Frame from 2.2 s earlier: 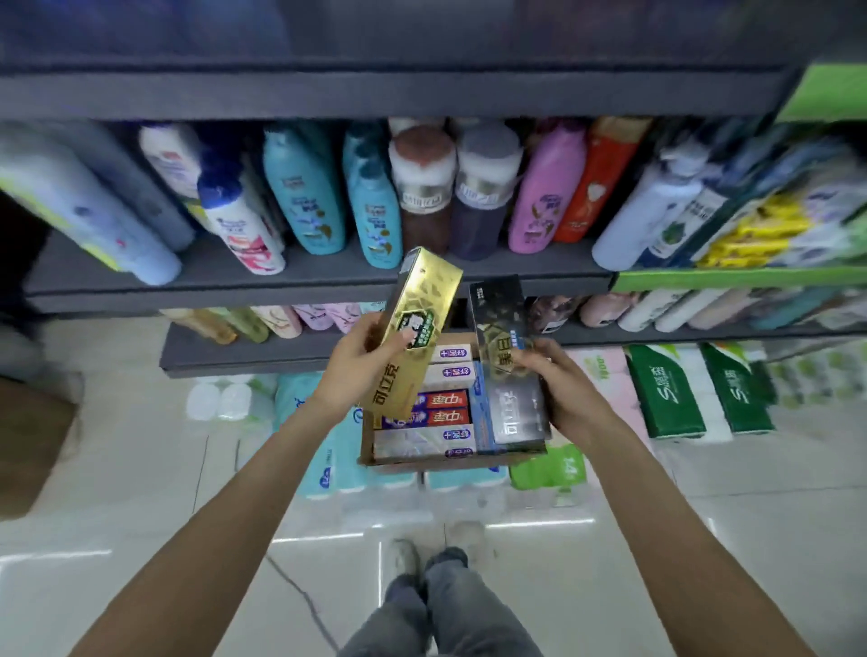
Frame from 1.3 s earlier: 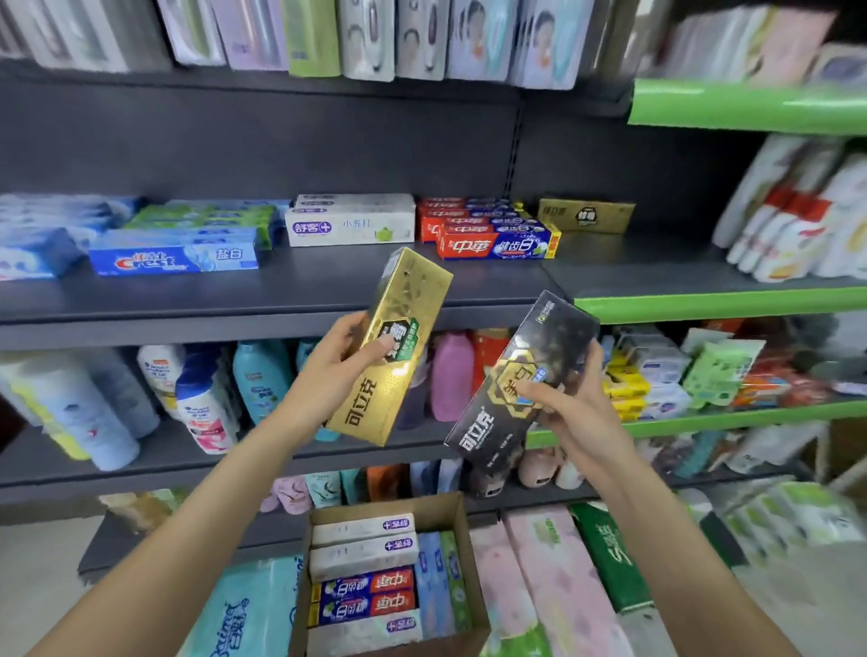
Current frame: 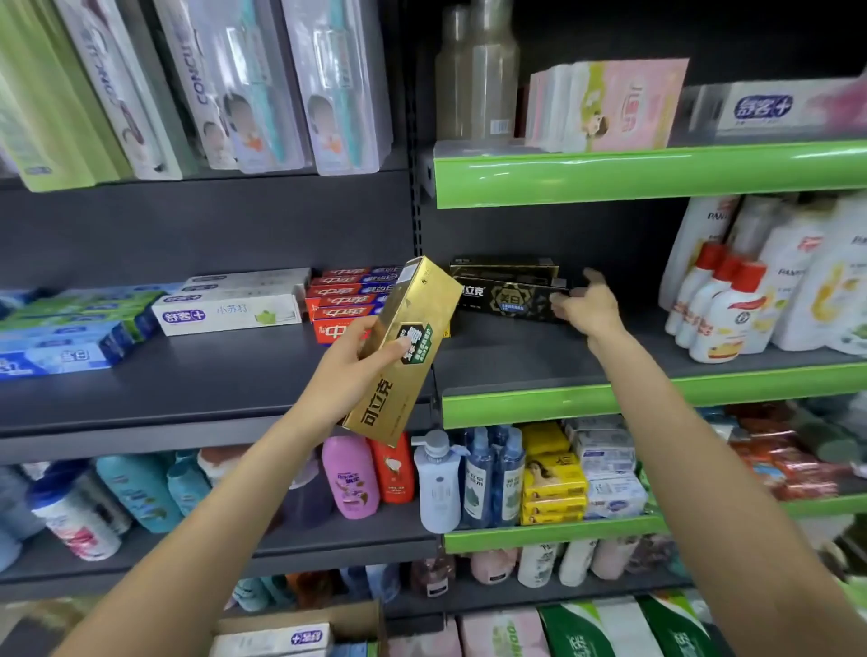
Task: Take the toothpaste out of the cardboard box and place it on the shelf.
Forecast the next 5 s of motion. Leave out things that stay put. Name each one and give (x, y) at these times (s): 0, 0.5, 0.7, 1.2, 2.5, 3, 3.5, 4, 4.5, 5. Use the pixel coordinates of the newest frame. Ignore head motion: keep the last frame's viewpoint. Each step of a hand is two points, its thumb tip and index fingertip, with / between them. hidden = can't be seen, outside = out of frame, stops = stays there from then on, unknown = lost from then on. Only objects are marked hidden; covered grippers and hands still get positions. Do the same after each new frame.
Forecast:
gold toothpaste box: (404, 351) (462, 323) (494, 345) (551, 319) (508, 304) stops
black toothpaste box: (511, 297) (488, 285) stops
white toothpaste box: (278, 640) (278, 640) (278, 640) (278, 640) (278, 640) (278, 640) (268, 641) (261, 636) outside (150, 640)
left hand: (410, 334)/(404, 320) (447, 312)/(459, 299) (492, 334)/(506, 303) (466, 337)/(453, 305) (204, 630)/(236, 612) outside/(230, 645) outside outside outside outside/(25, 575)
right hand: (550, 298)/(580, 277) (468, 333)/(486, 300) (528, 310)/(569, 246) (585, 317)/(612, 296) (268, 653)/(272, 636) outside/(272, 646) outside/(294, 634) (290, 648)/(291, 609) outside/(200, 648) (160, 631)/(153, 530)

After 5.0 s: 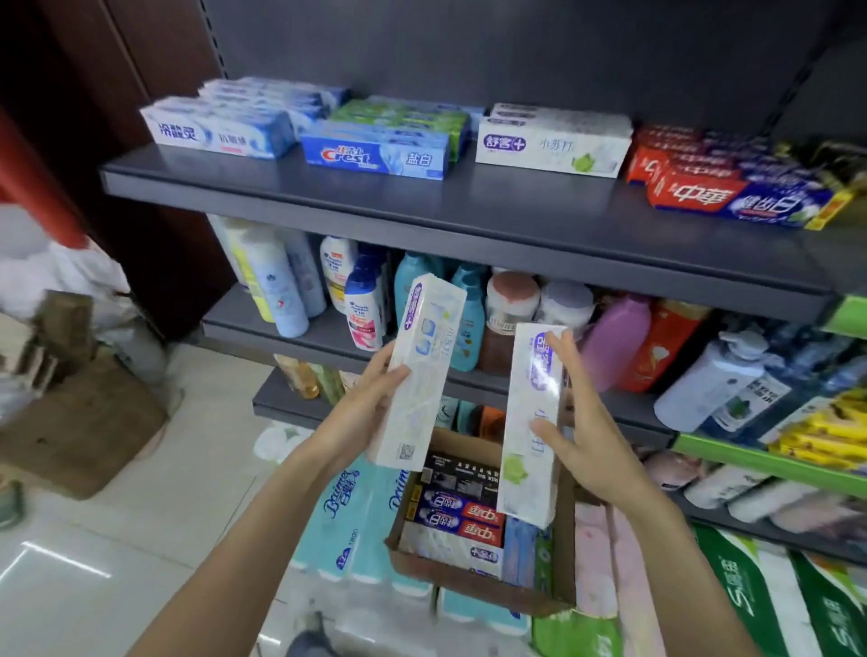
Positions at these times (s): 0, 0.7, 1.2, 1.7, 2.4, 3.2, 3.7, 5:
white toothpaste box: (534, 423) (535, 176) (523, 160) (535, 145) stops
white toothpaste box: (417, 371) (379, 150) (395, 152) (455, 158) (538, 178) (538, 170) stops
black toothpaste box: (463, 467) (463, 467) (463, 467) (463, 467) (463, 467) (463, 467) (463, 467) (474, 450)
left hand: (413, 367)/(418, 340) (368, 139)/(380, 115) (390, 139)/(397, 118) (464, 144)/(440, 123) (426, 174)/(426, 142) (476, 387)/(482, 389) (456, 496)/(458, 457) (462, 499)/(462, 453)
right hand: (529, 419)/(550, 335) (550, 167)/(512, 187) (528, 162)/(516, 133) (468, 164)/(473, 134) (590, 155)/(587, 145) (526, 421)/(520, 420) (496, 508)/(498, 478) (479, 449)/(500, 455)

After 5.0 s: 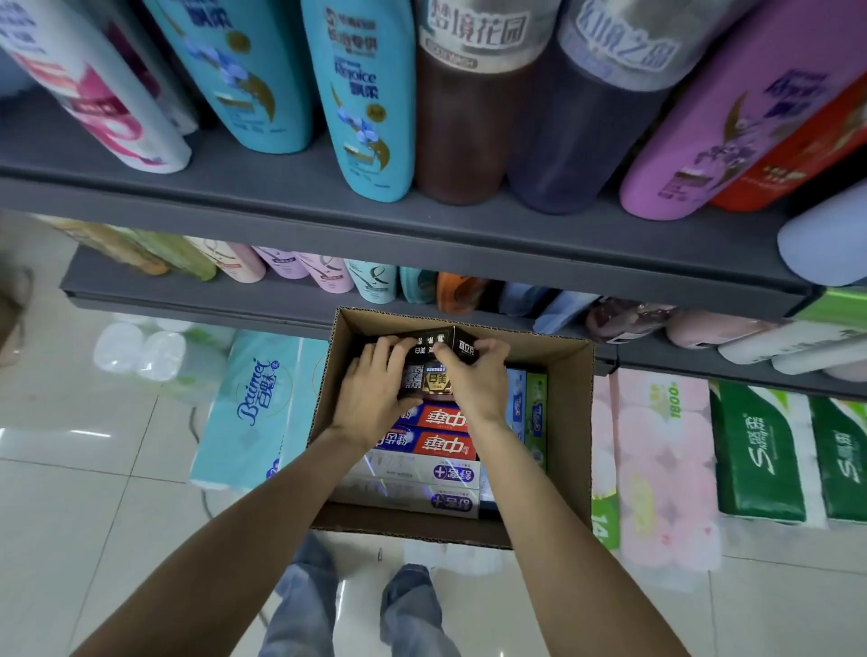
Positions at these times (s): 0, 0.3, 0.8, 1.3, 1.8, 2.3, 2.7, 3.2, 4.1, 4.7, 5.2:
black toothpaste box: (427, 344) (517, 351) (669, 539) outside hidden hidden hidden hidden hidden hidden hidden
black toothpaste box: (423, 379) (442, 411) (250, 384) hidden hidden hidden hidden hidden hidden hidden hidden
left hand: (416, 409)/(409, 345) (414, 432)/(430, 369) (315, 360)/(280, 250) unknown
right hand: (436, 340)/(472, 342) (564, 357)/(612, 354) outside unknown

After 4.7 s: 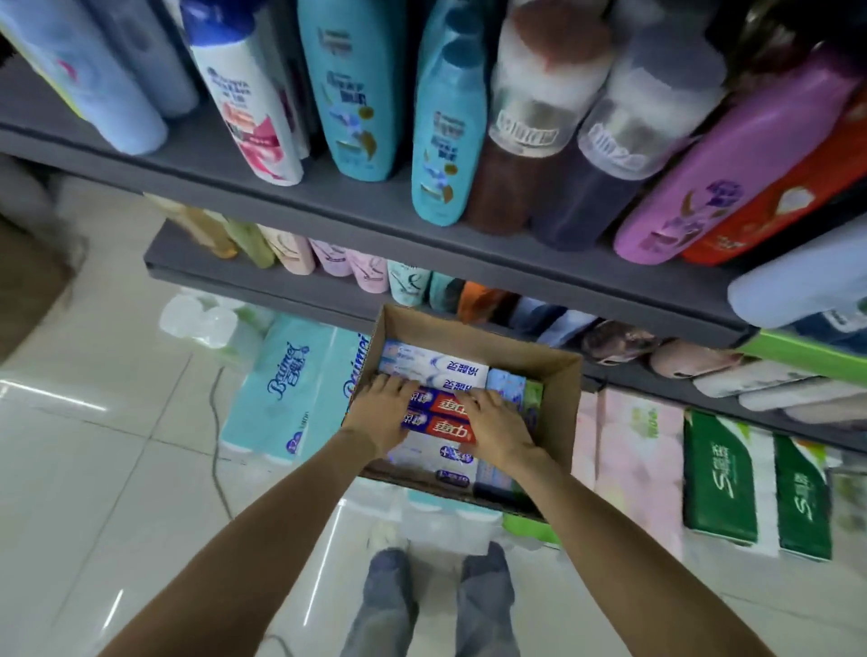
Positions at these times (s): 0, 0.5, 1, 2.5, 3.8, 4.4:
red and blue toothpaste box: (433, 401) (438, 387) (440, 363) hidden hidden outside
red and blue toothpaste box: (429, 425) (435, 410) (473, 377) hidden hidden hidden
left hand: (407, 421)/(412, 375) (435, 419)/(447, 363) (487, 379)/(443, 335) unknown
right hand: (459, 445)/(458, 389) (459, 427)/(465, 364) (463, 407)/(477, 362) unknown

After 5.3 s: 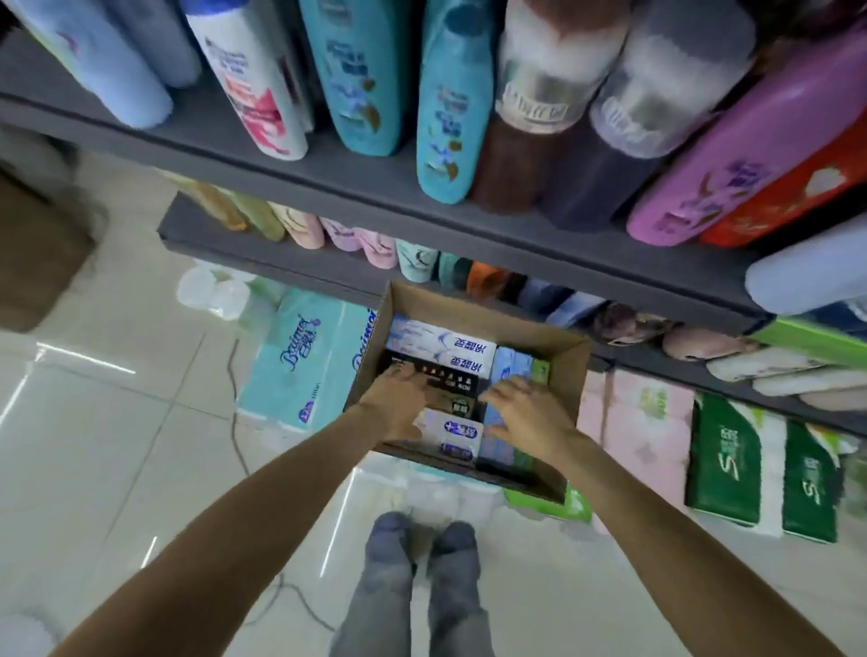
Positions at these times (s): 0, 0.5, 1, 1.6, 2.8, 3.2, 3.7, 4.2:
white toothpaste box: (442, 427) (442, 427) (441, 417) (451, 386) (523, 389) (635, 248) hidden hidden
white toothpaste box: (436, 448) (436, 448) (437, 440) (456, 413) outside hidden hidden hidden
left hand: (427, 424)/(434, 384) (428, 438)/(439, 396) (423, 440)/(438, 398) (453, 426)/(463, 360) (567, 351)/(522, 334) (642, 118)/(747, 148) unknown
right hand: (488, 436)/(486, 401) (457, 452)/(447, 395) (460, 455)/(454, 386) (492, 412)/(510, 346) outside unknown

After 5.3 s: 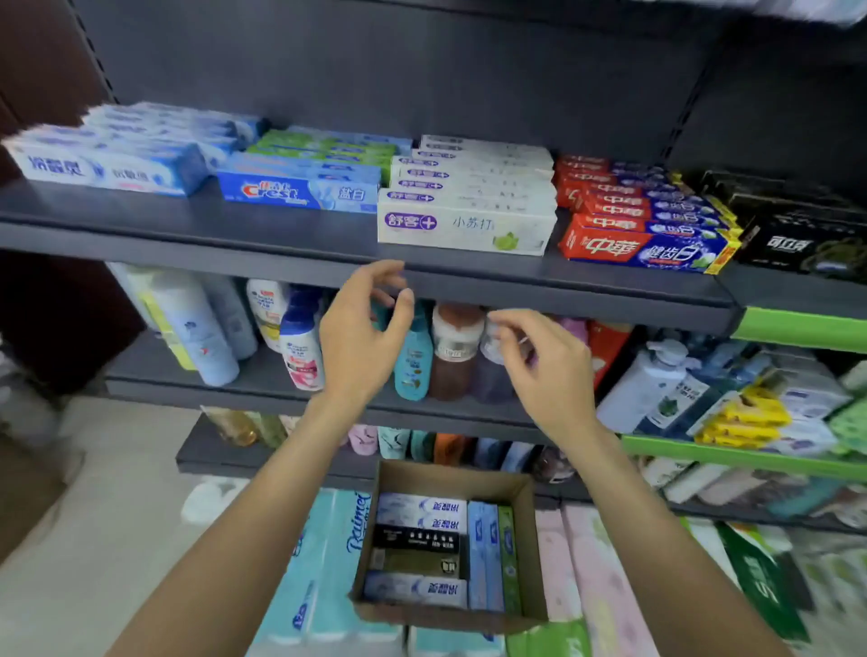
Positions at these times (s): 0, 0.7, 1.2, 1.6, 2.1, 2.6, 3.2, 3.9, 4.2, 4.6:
gold toothpaste box: (415, 562) (415, 562) (415, 562) (458, 513) (533, 497) (680, 431) (755, 232) (839, 263) outside outside
black toothpaste box: (416, 539) (416, 539) (416, 539) (440, 481) (484, 502) (487, 421) (563, 302) (768, 270) (861, 263) outside
left hand: (404, 288)/(399, 265) (431, 560)/(432, 514) (409, 576)/(422, 519) (452, 535)/(429, 481) (515, 495)/(481, 478) (484, 395)/(464, 392) (584, 270)/(546, 267) (795, 248)/(765, 254) outside/(818, 253) (828, 255)/(803, 204)
right hand: (507, 326)/(492, 315) (481, 555)/(487, 530) (471, 568)/(477, 528) (485, 514)/(493, 495) (523, 530)/(540, 460) (652, 478)/(693, 377) (767, 296)/(788, 203) outside outside outside

